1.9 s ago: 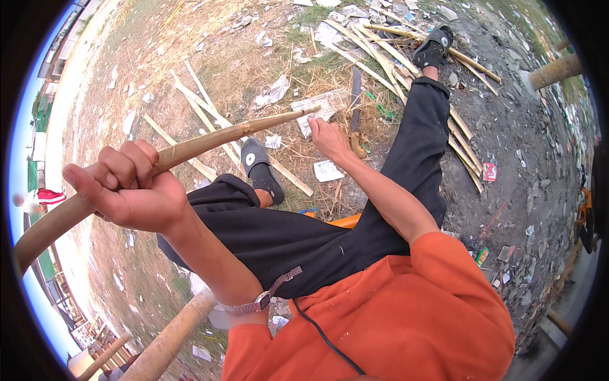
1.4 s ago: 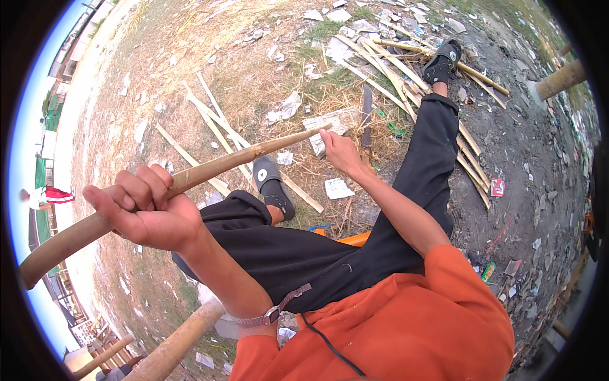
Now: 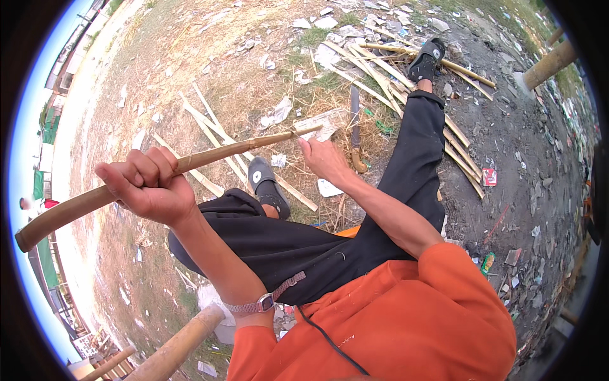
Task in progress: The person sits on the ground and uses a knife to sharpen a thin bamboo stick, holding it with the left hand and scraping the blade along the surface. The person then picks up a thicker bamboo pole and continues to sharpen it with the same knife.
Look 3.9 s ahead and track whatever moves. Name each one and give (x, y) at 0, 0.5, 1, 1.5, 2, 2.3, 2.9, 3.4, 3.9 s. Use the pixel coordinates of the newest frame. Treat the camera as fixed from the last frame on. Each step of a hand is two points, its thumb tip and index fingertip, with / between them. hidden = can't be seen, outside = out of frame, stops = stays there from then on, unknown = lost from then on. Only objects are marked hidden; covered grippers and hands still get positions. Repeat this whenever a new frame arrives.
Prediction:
long split bamboo stick: (195, 160) (199, 157) (210, 163) (197, 164) (201, 158) (204, 149) (204, 149) (202, 148) (197, 149)
small blue-handled knife: (298, 136) (304, 140) (309, 143) (302, 139) (322, 130) (323, 131) (324, 133) (332, 132) (296, 135)
left hand: (99, 168)/(135, 186) (99, 177)/(139, 186) (109, 206)/(150, 199) (99, 189)/(139, 190) (96, 185)/(138, 190) (98, 156)/(135, 183) (97, 154)/(131, 184) (97, 151)/(129, 180) (94, 161)/(131, 168)
right hand: (304, 139)/(312, 149) (326, 140)/(329, 151) (311, 144)/(317, 154) (309, 147)/(315, 155) (325, 135)/(329, 146) (320, 135)/(323, 148) (325, 133)/(328, 143) (329, 132)/(339, 135) (301, 145)/(306, 145)

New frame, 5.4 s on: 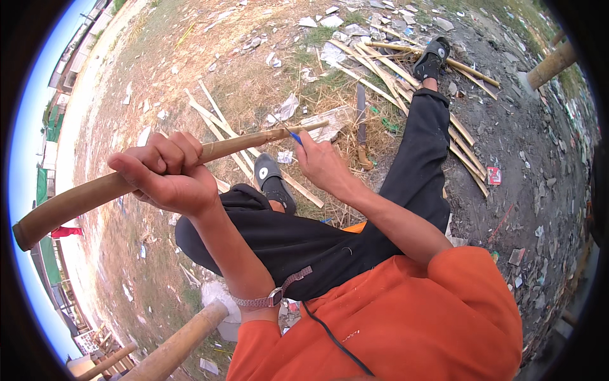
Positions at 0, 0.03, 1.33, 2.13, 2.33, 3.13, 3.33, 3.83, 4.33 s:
long split bamboo stick: (211, 150) (212, 150) (215, 147) (213, 136) (205, 145) (155, 156) (205, 139) (223, 143) (183, 151)
small blue-handled knife: (294, 136) (296, 137) (324, 130) (374, 137) (410, 117) (296, 74) (322, 124) (309, 137) (310, 135)
machete with wooden handle: (362, 127) (362, 127) (362, 127) (369, 124) (385, 100) (154, 224) stops
left hand: (112, 161)/(156, 172) (111, 161)/(155, 171) (105, 164)/(153, 175) (117, 142)/(153, 165) (116, 151)/(153, 173) (116, 142)/(153, 161) (120, 133)/(156, 158) (123, 148)/(164, 168) (131, 136)/(175, 157)
right hand: (305, 147)/(311, 144) (303, 147)/(309, 144) (332, 138)/(336, 137) (369, 140)/(378, 137) (397, 89)/(398, 96) (289, 79)/(295, 85) (320, 130)/(324, 133) (311, 145)/(317, 147) (314, 143)/(317, 146)

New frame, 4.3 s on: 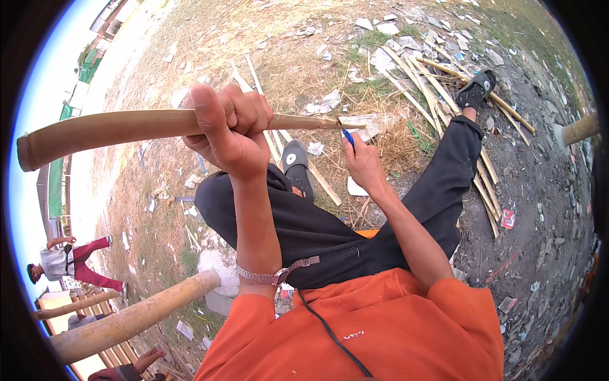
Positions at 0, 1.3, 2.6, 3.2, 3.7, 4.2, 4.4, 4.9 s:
long split bamboo stick: (233, 122) (287, 97) (256, 109) (247, 109) (254, 110) (263, 111) (264, 112) (289, 121)
small blue-handled knife: (346, 134) (352, 137) (355, 128) (368, 132) (353, 132) (365, 145) (366, 147) (344, 146)
left hand: (186, 96)/(222, 126) (200, 53)/(222, 99) (174, 84)/(200, 114) (171, 84)/(196, 119) (174, 82)/(197, 114) (178, 83)/(202, 117) (174, 87)/(201, 120) (166, 127)/(220, 138)
right hand: (348, 143)/(350, 146) (352, 143)/(354, 145) (355, 135)/(361, 134) (377, 139)/(379, 136) (356, 141)/(360, 140) (367, 152)/(371, 151) (366, 154)/(371, 155) (345, 160)/(351, 156)

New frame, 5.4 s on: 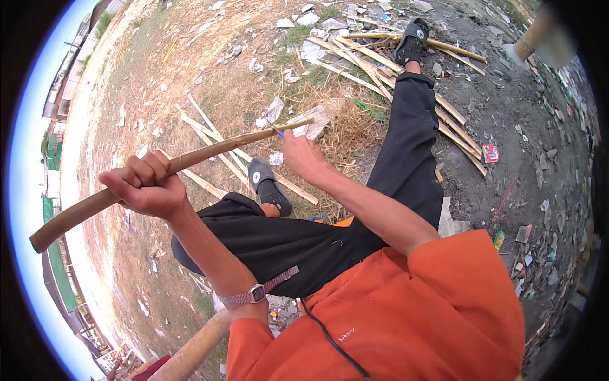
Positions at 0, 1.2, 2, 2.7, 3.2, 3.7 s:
long split bamboo stick: (188, 159) (185, 173) (199, 165) (197, 161) (193, 156) (179, 162)
small blue-handled knife: (281, 134) (268, 141) (285, 146) (293, 137) (299, 132) (306, 122)
left hand: (105, 180)/(137, 188) (111, 202)/(146, 200) (97, 220)/(136, 203) (114, 207)/(151, 192) (95, 194)/(131, 194) (100, 189)/(134, 190)
right hand: (295, 145)/(297, 141) (288, 154)/(288, 148) (290, 152)/(295, 149) (342, 146)/(346, 141) (299, 139)/(306, 137) (315, 127)/(314, 124)

